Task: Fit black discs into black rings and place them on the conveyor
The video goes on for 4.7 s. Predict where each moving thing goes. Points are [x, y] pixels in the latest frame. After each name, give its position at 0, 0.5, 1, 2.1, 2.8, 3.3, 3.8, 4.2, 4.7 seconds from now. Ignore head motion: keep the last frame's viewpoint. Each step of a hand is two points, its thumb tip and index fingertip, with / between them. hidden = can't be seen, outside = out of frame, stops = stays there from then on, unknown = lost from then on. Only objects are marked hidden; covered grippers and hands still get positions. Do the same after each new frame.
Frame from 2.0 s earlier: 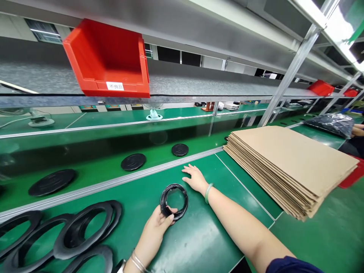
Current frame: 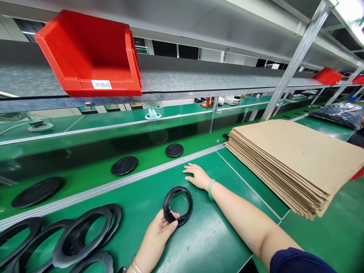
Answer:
black plastic ring: [178, 206] [178, 206] [178, 206] [177, 206] [174, 205] [173, 204] [160, 199] [161, 199] [170, 203]
black plastic disc: [226, 136] [226, 136] [226, 136] [226, 136] [209, 140] [199, 142] [182, 189] [183, 190] [173, 198]

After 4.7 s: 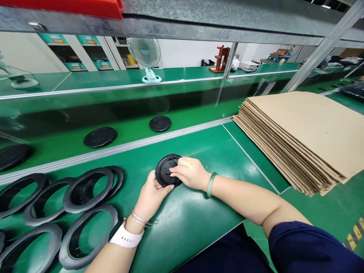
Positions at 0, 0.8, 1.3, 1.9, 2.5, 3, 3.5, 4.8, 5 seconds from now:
left hand: [176, 184]/[166, 173] [175, 186]/[166, 173] [176, 186]/[167, 173] [176, 185]/[166, 174] [174, 183]/[164, 172] [174, 183]/[164, 170] [174, 183]/[164, 170] [177, 185]/[168, 171] [162, 178]/[153, 166]
right hand: [171, 175]/[171, 172] [171, 176]/[171, 173] [171, 177]/[172, 174] [172, 173]/[167, 166] [175, 160]/[175, 156] [173, 161]/[179, 159] [173, 161]/[179, 159] [170, 174]/[173, 162] [176, 161]/[179, 150]

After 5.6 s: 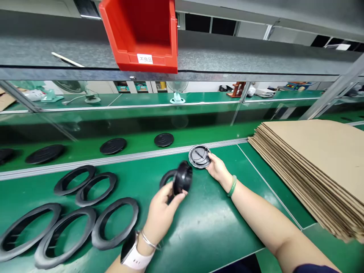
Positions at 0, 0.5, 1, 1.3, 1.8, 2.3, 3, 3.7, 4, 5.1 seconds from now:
black plastic ring: [200, 156] [197, 133] [190, 135] stops
black plastic disc: [200, 156] [197, 132] [190, 135] stops
black plastic ring: [183, 179] [188, 182] [192, 200] [194, 191] [191, 185] [183, 178] [182, 180] [183, 182] [184, 183] [187, 185]
left hand: [182, 191]/[180, 183] [187, 187]/[188, 183] [189, 190]/[194, 192] [191, 201]/[191, 182] [181, 181]/[186, 177] [179, 179]/[183, 174] [190, 190]/[191, 184] [191, 192]/[192, 186] [191, 191]/[192, 189] [186, 188]/[181, 182]
right hand: [207, 153]/[204, 151] [202, 140]/[198, 134] [192, 154]/[186, 149] [187, 165]/[181, 164] [196, 170]/[189, 169] [192, 172]/[192, 171] [190, 175]/[192, 173] [190, 177]/[192, 175] [191, 180]/[193, 177] [222, 141]/[223, 141]

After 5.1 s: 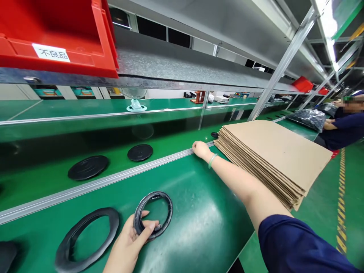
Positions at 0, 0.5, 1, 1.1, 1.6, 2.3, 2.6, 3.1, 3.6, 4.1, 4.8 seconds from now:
black plastic ring: [154, 215] [151, 211] [149, 206] [144, 206] [144, 214] [141, 211] [141, 209] [143, 208] stops
black plastic disc: [214, 135] [199, 137] [185, 139] [180, 149] [175, 203] [136, 216] [137, 211] [140, 210] [143, 208] stops
right hand: [191, 149]/[192, 148] [206, 138]/[209, 136] [192, 139]/[191, 139] [186, 150]/[184, 151] [177, 197]/[176, 195] [144, 210]/[144, 208] [147, 210]/[146, 210] [146, 210]/[147, 208] [146, 209]/[141, 200] [153, 194]/[152, 188] [144, 213]/[149, 193]

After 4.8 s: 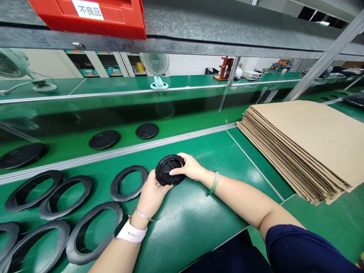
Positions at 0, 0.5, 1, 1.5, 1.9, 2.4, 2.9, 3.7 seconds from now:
black plastic ring: [171, 171] [174, 167] [172, 173] [181, 151] [180, 141] [187, 122] stops
black plastic ring: [130, 184] [130, 184] [130, 184] [129, 182] [175, 178] [170, 175] [171, 176] [173, 170]
black plastic disc: [171, 170] [174, 166] [171, 172] [181, 151] [180, 140] [187, 121] stops
left hand: [173, 184]/[165, 171] [173, 181]/[167, 170] [173, 180]/[167, 172] [148, 183]/[144, 169] [170, 182]/[173, 179] [159, 171]/[165, 168] [162, 172]/[167, 168] [177, 183]/[177, 179]
right hand: [169, 175]/[172, 161] [175, 166]/[179, 156] [171, 175]/[176, 163] [185, 148]/[182, 145] [185, 136]/[181, 135] [188, 136]/[188, 128] [176, 167]/[173, 162] [180, 160]/[180, 161]

